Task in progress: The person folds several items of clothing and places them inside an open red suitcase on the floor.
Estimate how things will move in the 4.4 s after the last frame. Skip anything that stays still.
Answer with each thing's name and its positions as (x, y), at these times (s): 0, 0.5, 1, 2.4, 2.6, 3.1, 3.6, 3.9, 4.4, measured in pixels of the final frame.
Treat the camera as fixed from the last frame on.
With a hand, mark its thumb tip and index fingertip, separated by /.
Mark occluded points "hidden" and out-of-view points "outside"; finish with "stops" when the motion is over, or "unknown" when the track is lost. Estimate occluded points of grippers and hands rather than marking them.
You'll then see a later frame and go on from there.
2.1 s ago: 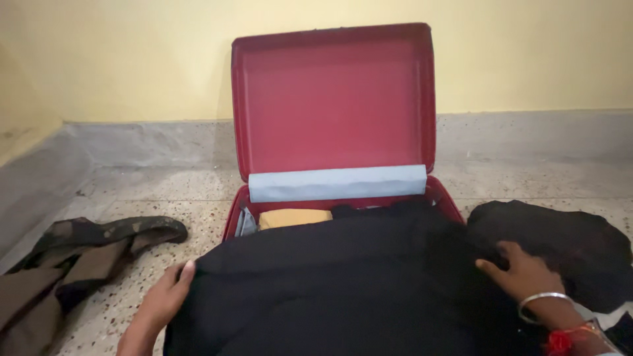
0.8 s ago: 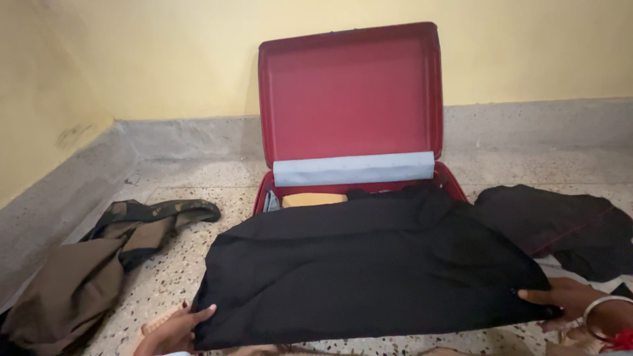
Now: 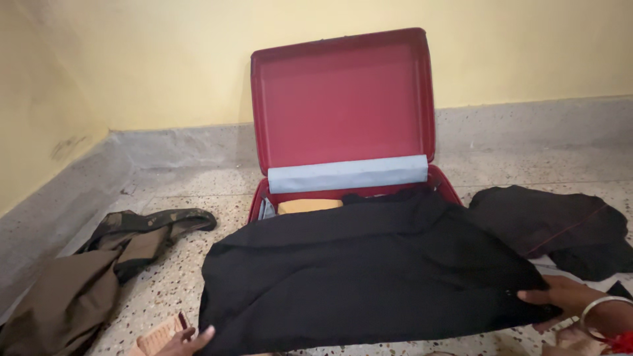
black collared shirt: (366, 277) (367, 274) (367, 262) (350, 250) (350, 248) (353, 252) stops
left hand: (217, 329)/(196, 323) (210, 329)/(199, 303) (191, 288)/(204, 288) (211, 259)/(202, 254) (215, 257)/(206, 255) (218, 261)/(206, 251) (207, 286)/(190, 290) (207, 299)/(197, 300) (199, 261)/(196, 266)
right hand: (519, 294)/(531, 291) (528, 281)/(541, 267) (534, 256)/(524, 259) (489, 230)/(499, 224) (486, 227)/(495, 220) (494, 231)/(506, 223) (495, 236)/(510, 235) (488, 240)/(507, 233) (502, 228)/(516, 226)

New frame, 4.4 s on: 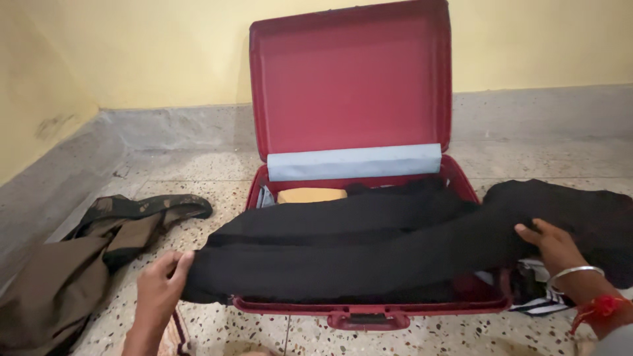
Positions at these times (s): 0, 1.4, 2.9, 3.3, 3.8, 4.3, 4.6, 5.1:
black collared shirt: (358, 249) (361, 249) (350, 253) (351, 258) (354, 252) (349, 255) (340, 256) (344, 254)
left hand: (188, 256)/(185, 260) (187, 272)/(180, 267) (154, 274)/(151, 266) (184, 282)/(152, 260) (320, 292)/(318, 261) (300, 279)/(290, 249) (297, 280)/(281, 254) (283, 231)/(273, 206)
right hand: (518, 227)/(531, 224) (507, 254)/(510, 234) (517, 255)/(530, 257) (513, 272)/(532, 240) (406, 286)/(407, 261) (422, 286)/(427, 258) (438, 274)/(453, 259) (428, 225)/(425, 212)

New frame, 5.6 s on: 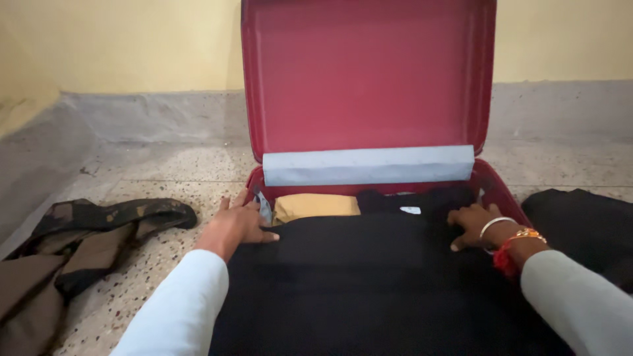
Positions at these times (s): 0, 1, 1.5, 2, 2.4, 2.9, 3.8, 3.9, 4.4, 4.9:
black collared shirt: (361, 287) (368, 314) (359, 321) (355, 324) (358, 323) (353, 320) (336, 321) (338, 323) (368, 323) (358, 329)
left hand: (274, 241)/(267, 223) (199, 287)/(210, 273) (267, 318)/(296, 281) (280, 353)/(295, 294) (272, 324)/(301, 286) (303, 325)/(292, 285) (320, 322)/(313, 282) (310, 319)/(311, 285) (183, 276)/(181, 239) (159, 307)/(172, 294)
right hand: (457, 250)/(452, 222) (527, 279)/(500, 261) (508, 298)/(477, 273) (501, 326)/(473, 280) (507, 317)/(485, 285) (498, 347)/(491, 309) (513, 314)/(516, 275) (527, 315)/(530, 280) (512, 315)/(508, 299) (479, 324)/(466, 303)

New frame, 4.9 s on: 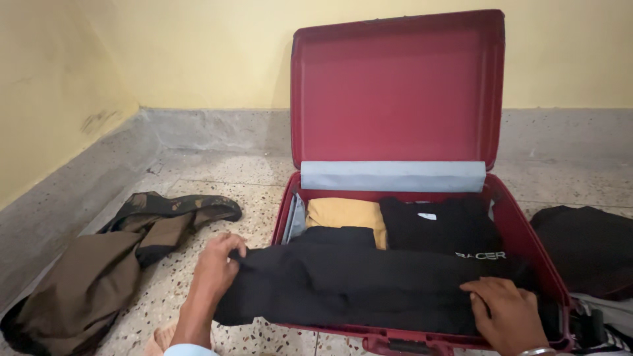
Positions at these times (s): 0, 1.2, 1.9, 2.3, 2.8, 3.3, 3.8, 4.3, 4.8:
left hand: (232, 262)/(241, 253) (305, 261)/(280, 236) (232, 284)/(230, 273) (246, 267)/(233, 251) (199, 263)/(215, 268) (220, 245)/(228, 228) (234, 238)/(233, 244) (227, 230)/(241, 234) (228, 230)/(231, 242)
right hand: (474, 301)/(466, 284) (418, 296)/(419, 271) (455, 315)/(445, 299) (453, 316)/(443, 301) (451, 318)/(444, 303) (459, 319)/(447, 307) (381, 277)/(376, 264) (276, 238)/(269, 228) (250, 296)/(258, 256)

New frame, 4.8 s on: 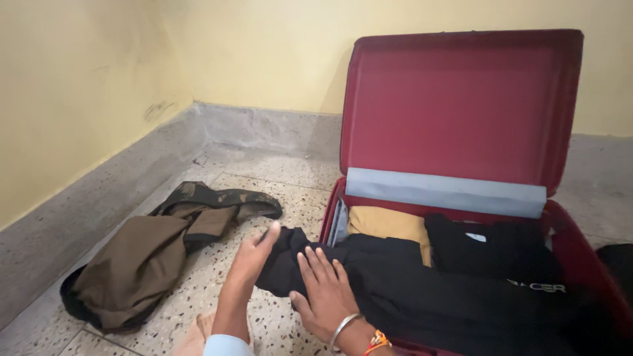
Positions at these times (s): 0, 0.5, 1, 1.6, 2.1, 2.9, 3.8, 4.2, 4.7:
black collared shirt: (420, 302) (423, 301) (423, 304) (414, 302) (426, 306) (419, 301) (421, 301) (399, 292) (391, 300)
left hand: (276, 226)/(275, 239) (289, 242)/(278, 239) (325, 274)/(326, 269) (364, 280)/(368, 256) (426, 307)/(428, 274) (575, 320)/(583, 291) (594, 318)/(562, 278) (459, 311)/(455, 302) (444, 299)/(414, 291)
right hand: (295, 296)/(304, 256) (295, 317)/(300, 274) (350, 289)/(354, 265) (352, 333)/(345, 312) (590, 355)/(618, 323) (625, 333)/(616, 333) outside (512, 324)/(508, 292) (503, 342)/(481, 311)

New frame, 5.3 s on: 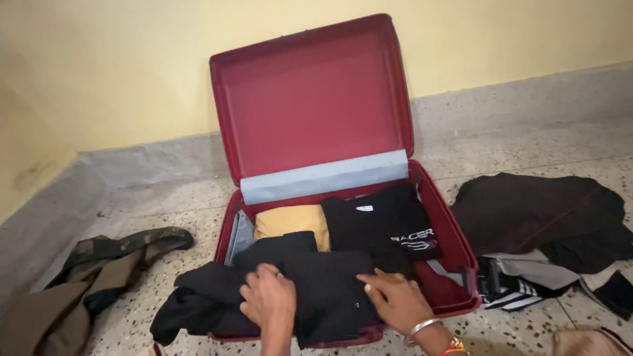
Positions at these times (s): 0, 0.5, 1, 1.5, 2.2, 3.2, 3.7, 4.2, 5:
black collared shirt: (277, 295) (278, 295) (280, 293) (279, 291) (303, 280) (298, 281) (295, 279) (310, 272) (377, 272)
left hand: (281, 274)/(270, 272) (321, 305)/(322, 284) (378, 313)/(363, 273) (358, 298)/(346, 267) (349, 278)/(337, 251) (223, 298)/(226, 310) (227, 282)/(240, 286) (279, 261)/(289, 296) (329, 279)/(328, 267)
right hand: (367, 289)/(360, 276) (382, 277)/(381, 267) (368, 273)/(376, 268) (359, 268)/(377, 266) (391, 259)/(405, 244) (391, 258)/(397, 250) (330, 270)/(335, 243) (326, 292)/(327, 272) (437, 242)/(430, 255)

